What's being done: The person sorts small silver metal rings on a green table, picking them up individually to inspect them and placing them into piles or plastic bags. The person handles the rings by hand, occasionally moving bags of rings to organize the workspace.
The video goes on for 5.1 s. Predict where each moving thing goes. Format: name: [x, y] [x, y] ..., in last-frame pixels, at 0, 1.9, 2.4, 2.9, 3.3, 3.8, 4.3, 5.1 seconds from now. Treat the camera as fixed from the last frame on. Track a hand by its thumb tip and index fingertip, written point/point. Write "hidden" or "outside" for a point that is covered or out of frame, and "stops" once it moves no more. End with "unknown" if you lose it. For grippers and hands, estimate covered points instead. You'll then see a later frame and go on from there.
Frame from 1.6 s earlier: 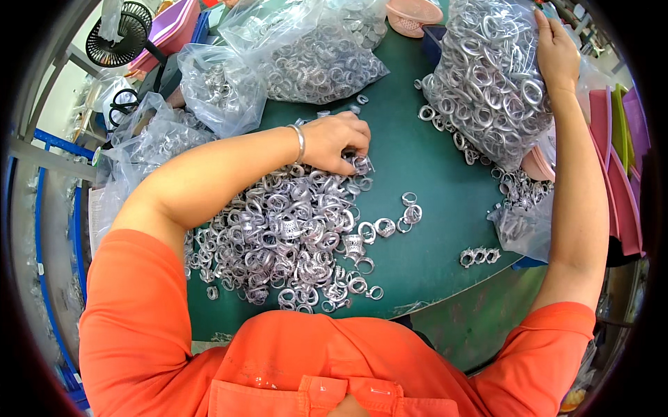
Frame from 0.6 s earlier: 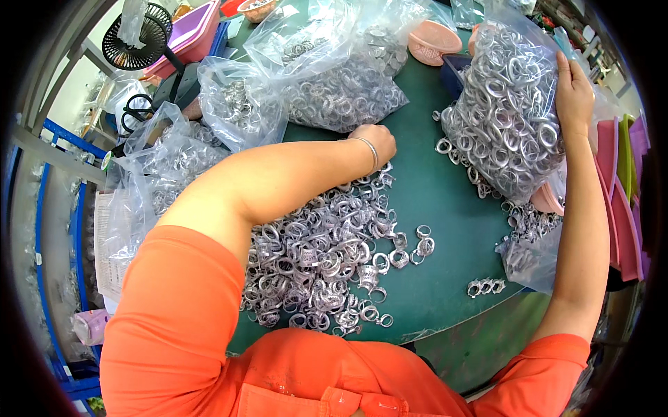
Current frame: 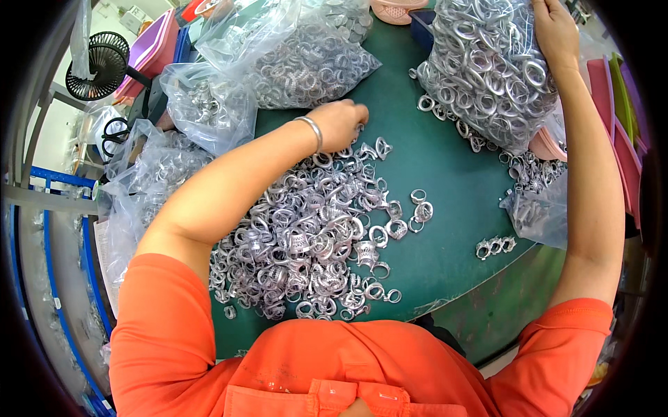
large clear bag of thick silver rings: [491, 71] [489, 71] [489, 71] [489, 71] [489, 71] [491, 60] [496, 61] [473, 77]
pointed silver ring: [383, 148] [383, 148] [383, 148] [383, 148] [411, 139] hidden hidden hidden
left hand: [354, 128]/[364, 115] [244, 9]/outside [333, 144]/[332, 136] [361, 149]/[361, 139] [406, 137]/[398, 134] outside outside [383, 67]/[372, 66]

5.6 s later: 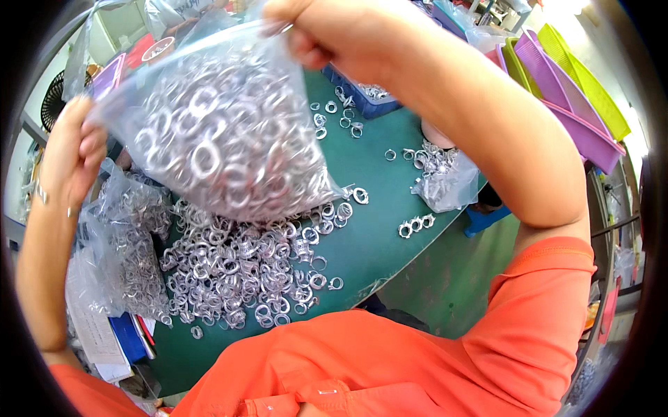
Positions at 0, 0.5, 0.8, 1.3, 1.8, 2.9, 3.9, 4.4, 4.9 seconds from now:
large clear bag of thick silver rings: [228, 130] [214, 141] [221, 136] [229, 144] [235, 143] [227, 145] [228, 147] [233, 147] [223, 145]
small cluster of silver rings: [319, 125] [319, 125] [319, 125] [319, 125] [319, 125] [343, 152] [339, 167] hidden hidden
left hand: [92, 97]/[89, 106] [92, 161]/[94, 168] [127, 161]/[132, 142] [186, 190]/[157, 89] [201, 164]/[156, 87] [193, 175]/[157, 102] [191, 177]/[156, 103] [191, 161]/[157, 102] [136, 127]/[140, 110]
right hand: [261, 11]/[272, 16] [367, 174]/[365, 163] [404, 152]/[399, 142] outside [311, 61]/[316, 59] [338, 134]/[335, 137] [294, 141]/[294, 137] [346, 205]/[344, 201] [348, 181]/[349, 168]

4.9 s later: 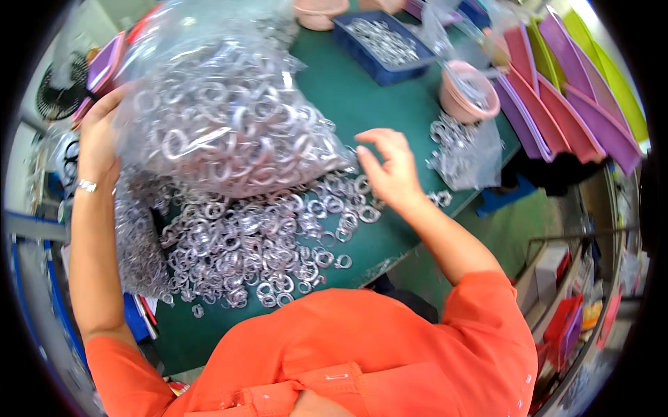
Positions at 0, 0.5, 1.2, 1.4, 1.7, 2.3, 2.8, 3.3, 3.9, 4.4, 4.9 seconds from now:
large clear bag of thick silver rings: [224, 115] [206, 123] [243, 98] [307, 30] outside [331, 33] [306, 50] [321, 74] [351, 55] [310, 92] [310, 92]
left hand: [132, 101]/[138, 84] [139, 63]/[148, 73] [130, 34]/[124, 32] outside outside outside [254, 72]/[233, 30] [290, 261]/[260, 212] [304, 263]/[263, 217] stops
right hand: [359, 152]/[360, 138] [191, 51]/[198, 51] [233, 4]/[277, 15] outside outside outside outside [326, 26]/[317, 10] outside [321, 48]/[306, 27] [353, 16]/[326, 15]

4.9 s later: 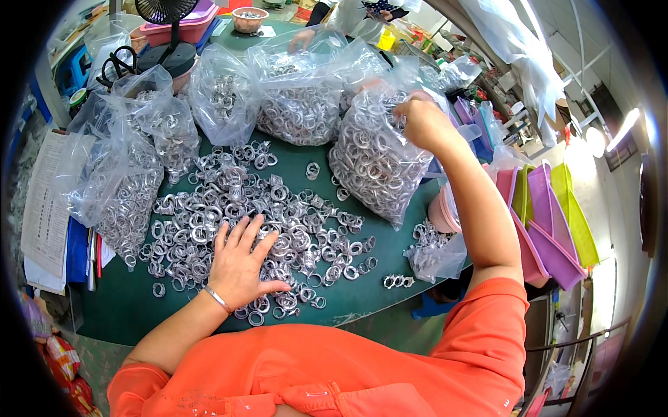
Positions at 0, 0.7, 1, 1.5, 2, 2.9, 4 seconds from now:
handful of silver rings: hidden hidden [354, 240] [363, 248] [367, 249] [371, 275] [373, 242]
left hand: [286, 289]/[274, 233] [281, 284]/[271, 240] [257, 272]/[250, 238] stops
right hand: [414, 125]/[395, 112] [375, 208]/[373, 199] [344, 245]/[352, 236] [361, 247]/[358, 235] [363, 246]/[364, 241] [359, 274]/[360, 272] [385, 239]/[375, 223]

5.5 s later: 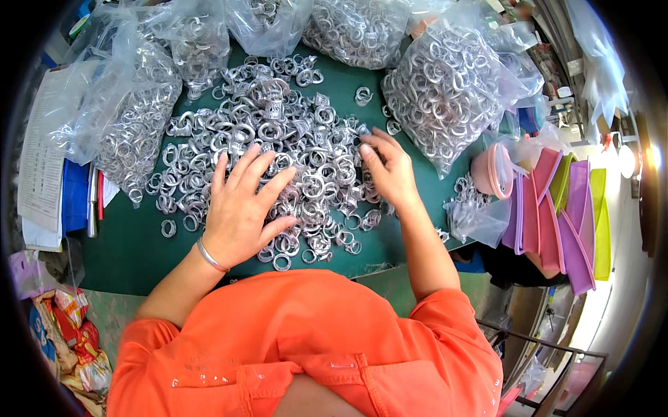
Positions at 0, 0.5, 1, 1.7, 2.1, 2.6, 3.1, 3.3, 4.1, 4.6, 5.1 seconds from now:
wide silver ring: [363, 96] [363, 96] [363, 96] [354, 97] outside hidden hidden hidden hidden hidden hidden
thick silver ring: hidden hidden hidden hidden hidden hidden hidden [348, 129] [298, 178] [297, 183] [298, 186]
left hand: [287, 220]/[291, 171] [290, 217]/[291, 168] [291, 214]/[293, 167] [296, 217]/[296, 170] [296, 218]/[295, 171] [295, 219]/[296, 171] [288, 220]/[292, 171] [284, 221]/[290, 171] [297, 194]/[298, 160] [293, 186]/[297, 159] [293, 192]/[296, 164]
right hand: [371, 147]/[371, 137] [391, 140]/[389, 131] [391, 96]/[390, 92] [354, 100]/[363, 91] outside [355, 95]/[343, 90] [365, 120]/[362, 114] [365, 132]/[364, 126] [309, 204]/[318, 160] [315, 200]/[323, 156] [314, 189]/[325, 150]

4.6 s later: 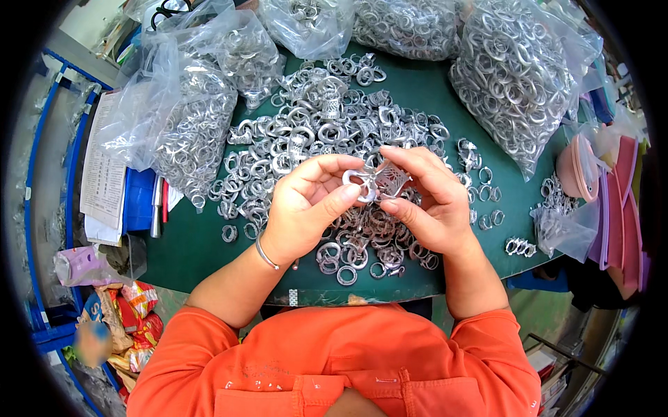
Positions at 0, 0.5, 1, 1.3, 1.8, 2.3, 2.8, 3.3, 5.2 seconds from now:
thick silver ring: [358, 186] [359, 189] [338, 174] [344, 168] [354, 177] hidden hidden hidden hidden
ornate silver ring: [391, 179] [391, 172] [419, 154] [401, 146] hidden hidden hidden hidden hidden
thin silver ring: hidden hidden hidden hidden hidden hidden [467, 153] [453, 151] hidden
left hand: [353, 189]/[358, 160] [352, 196]/[357, 166] [336, 178]/[335, 152] [348, 186]/[340, 153] [355, 192]/[351, 156] [367, 206]/[369, 155] [365, 203]/[356, 186] [363, 203]/[356, 185] unknown
right hand: [380, 206]/[385, 154] [380, 193]/[389, 149] [427, 145]/[407, 146] [403, 155]/[403, 144] [372, 191]/[366, 173] unknown

